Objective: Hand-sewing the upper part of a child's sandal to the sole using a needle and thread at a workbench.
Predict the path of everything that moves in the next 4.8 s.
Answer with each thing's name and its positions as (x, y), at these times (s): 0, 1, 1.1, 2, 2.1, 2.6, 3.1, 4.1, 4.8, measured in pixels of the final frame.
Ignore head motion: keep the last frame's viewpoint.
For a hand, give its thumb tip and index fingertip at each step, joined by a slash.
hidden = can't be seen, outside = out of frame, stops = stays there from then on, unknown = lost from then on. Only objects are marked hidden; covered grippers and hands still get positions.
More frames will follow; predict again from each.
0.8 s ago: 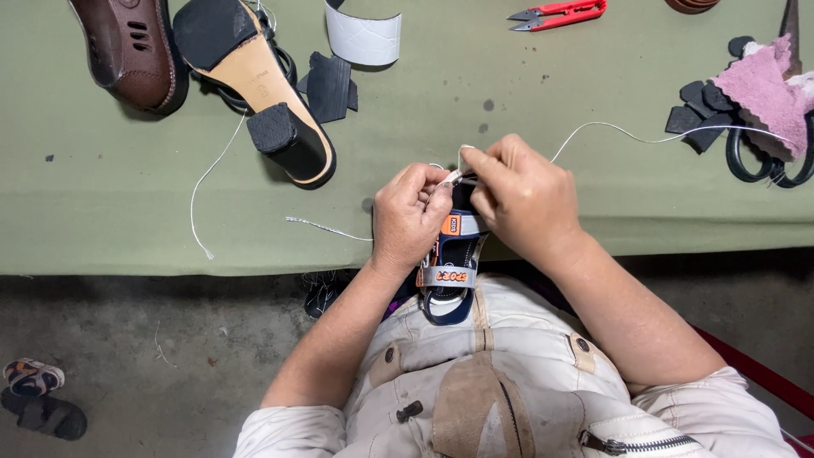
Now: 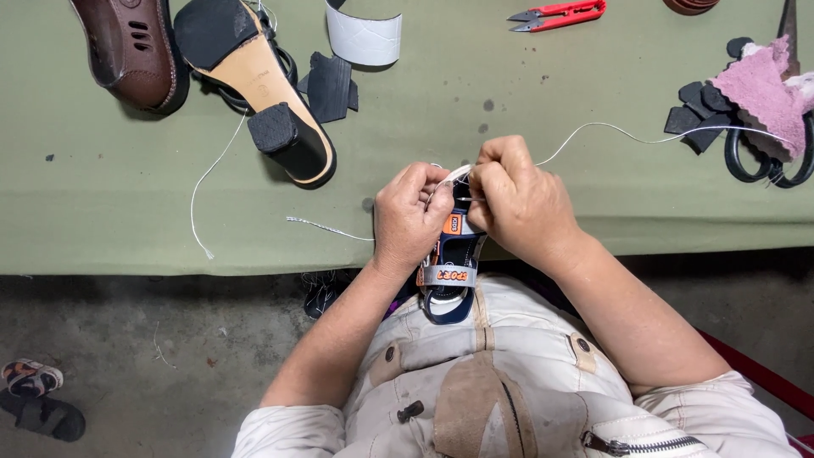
child's navy and orange sandal: (452, 246) (459, 243) (459, 242) (459, 242) (458, 242) (456, 243) (461, 219) (472, 212) (478, 206)
wooden-handled sewing awl: (473, 200) (558, 186) (568, 177) hidden hidden hidden (548, 185) (565, 165) hidden
white sewing thread: (458, 178) (483, 185) (486, 179) (478, 191) (477, 191) (468, 195) (489, 157) (506, 148) (536, 137)
left hand: (444, 181)/(447, 178) (446, 182)/(448, 179) (445, 182)/(447, 179) (446, 181)/(446, 177) (446, 181)/(448, 176) (447, 181)/(447, 175) (467, 152)/(463, 149) (474, 144)/(474, 144) (470, 138)/(471, 138)
right hand: (481, 189)/(481, 185) (506, 181)/(523, 160) (516, 171)/(530, 158) (514, 180)/(503, 178) (504, 190)/(493, 185) (474, 224)/(476, 209) (514, 165)/(511, 171) (520, 165)/(522, 149) unknown

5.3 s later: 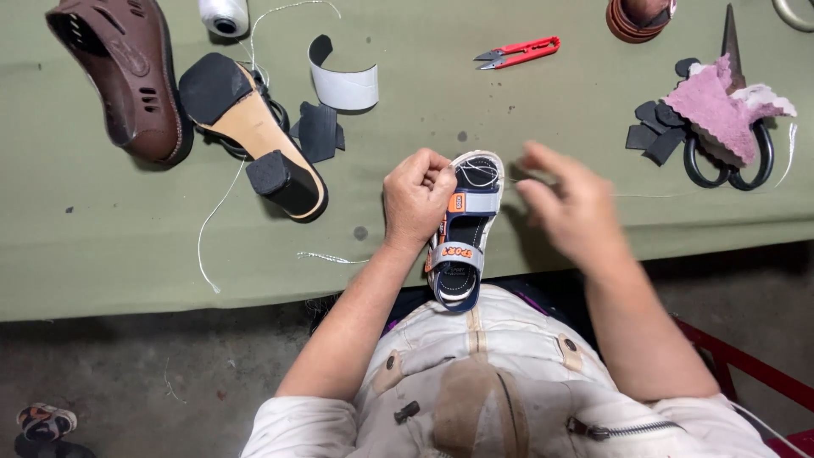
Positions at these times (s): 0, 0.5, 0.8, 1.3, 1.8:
child's navy and orange sandal: (464, 230) (467, 249) (472, 249) (467, 248) (474, 255)
white sewing thread: (483, 174) (487, 197) (483, 186) (478, 190) (485, 205)
left hand: (448, 170)/(448, 171) (439, 189)/(440, 194) (394, 209)/(386, 209) (369, 212)/(361, 211) (465, 194)/(471, 192)
right hand: (529, 187)/(531, 152) (512, 215)/(505, 207) (526, 210)/(518, 205) (516, 220)/(504, 216) (489, 241)/(476, 229)

